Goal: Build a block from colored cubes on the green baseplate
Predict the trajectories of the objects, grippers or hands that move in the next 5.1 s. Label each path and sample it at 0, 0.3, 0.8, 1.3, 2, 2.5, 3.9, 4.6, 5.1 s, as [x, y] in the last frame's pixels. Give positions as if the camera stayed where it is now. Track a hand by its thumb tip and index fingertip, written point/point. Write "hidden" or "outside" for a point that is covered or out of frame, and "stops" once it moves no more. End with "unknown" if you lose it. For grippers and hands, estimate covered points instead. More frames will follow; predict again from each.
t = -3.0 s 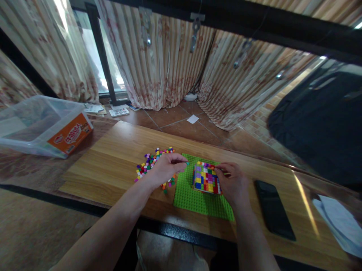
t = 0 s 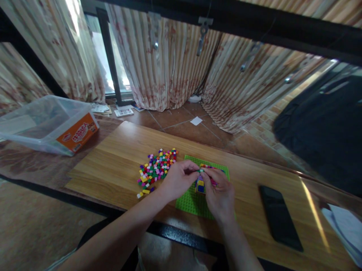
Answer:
small green cube: [201, 171] [221, 167] [215, 170] hidden hidden hidden hidden hidden hidden
small green cube: hidden hidden hidden hidden [196, 172] [201, 173] [223, 173] stops
left hand: [200, 175]/[202, 173] [197, 176]/[201, 174] [196, 176]/[200, 175] [195, 176]/[199, 176] [195, 175]/[200, 173] [201, 177]/[203, 175] [198, 178]/[201, 180] stops
right hand: [203, 174]/[199, 171] [224, 170]/[219, 169] [217, 172]/[216, 172] [214, 171]/[216, 168] [220, 170]/[222, 165] [204, 177]/[201, 174] [225, 176]/[226, 173] [223, 175]/[225, 173] [239, 169]/[236, 171]

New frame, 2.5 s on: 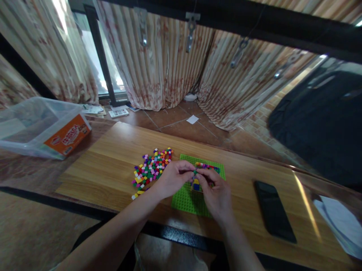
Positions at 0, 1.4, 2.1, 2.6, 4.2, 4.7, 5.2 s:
small green cube: [195, 172] [217, 171] stops
left hand: [195, 176]/[197, 173] [193, 177]/[196, 179] [192, 177]/[195, 179] [193, 177]/[196, 177] [131, 176]/[133, 164] [133, 174]/[134, 163] [151, 195]/[144, 162]
right hand: [198, 175]/[195, 172] [219, 173]/[221, 171] [218, 172]/[220, 170] [233, 166]/[230, 167] unknown

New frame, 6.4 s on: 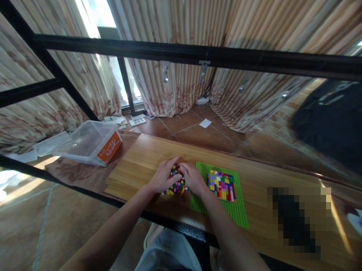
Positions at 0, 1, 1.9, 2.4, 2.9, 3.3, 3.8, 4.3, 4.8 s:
small magenta cube: hidden [181, 179] [228, 179] [224, 176] [226, 176] hidden hidden hidden hidden
left hand: [181, 176]/[179, 158] [172, 164]/[173, 156] stops
right hand: [181, 167]/[176, 167] [183, 181]/[178, 182] [232, 180]/[229, 179] [228, 179]/[225, 177] [230, 178]/[227, 178] [229, 178]/[229, 174] [227, 177]/[229, 173] [199, 195]/[194, 193] [185, 198]/[182, 198]

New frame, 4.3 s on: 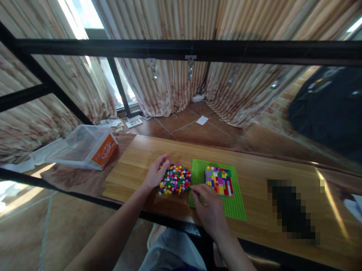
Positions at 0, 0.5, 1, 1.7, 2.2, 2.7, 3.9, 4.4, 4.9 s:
small red cube: hidden [181, 192] [216, 179] [224, 173] [221, 171] hidden hidden hidden hidden
right hand: [196, 192]/[191, 190] [183, 196]/[180, 196] [221, 188]/[216, 183] [228, 177]/[222, 174] [225, 174]/[220, 172] [225, 174]/[224, 168] [229, 172]/[228, 169] [227, 172]/[227, 169] [185, 178]/[180, 177]

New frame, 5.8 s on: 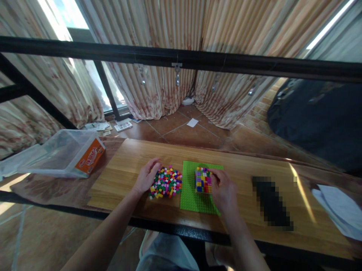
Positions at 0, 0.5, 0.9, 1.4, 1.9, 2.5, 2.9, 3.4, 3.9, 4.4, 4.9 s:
small white cube: hidden hidden hidden hidden hidden hidden [189, 175] [206, 174] stops
right hand: [212, 175]/[206, 171] [209, 171]/[205, 169] [208, 171]/[207, 167] [207, 171]/[208, 164] [198, 174]/[193, 171] [179, 177]/[176, 178] [191, 177]/[187, 177] [208, 179]/[204, 176] stops

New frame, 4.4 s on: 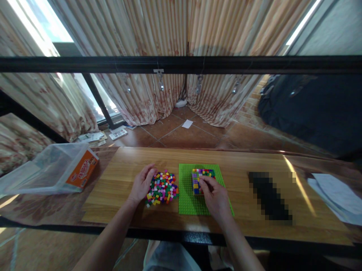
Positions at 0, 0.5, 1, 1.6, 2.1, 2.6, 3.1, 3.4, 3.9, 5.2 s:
small white cube: [199, 178] [199, 176] [200, 177] [204, 194] [207, 202] [196, 177] [203, 171] [203, 171] hidden hidden
left hand: [153, 170]/[155, 165] [153, 170]/[155, 166] [153, 170]/[155, 166] [179, 193]/[181, 183] [201, 207]/[209, 203] [198, 179]/[201, 181] [201, 172]/[202, 172] [201, 171]/[202, 171] [201, 172]/[202, 169] [200, 168]/[202, 174]
right hand: [201, 181]/[198, 179] [202, 180]/[198, 178] [201, 181]/[197, 178] [205, 195]/[204, 195] [210, 206]/[209, 209] [233, 185]/[230, 182] [238, 183]/[234, 182] stops

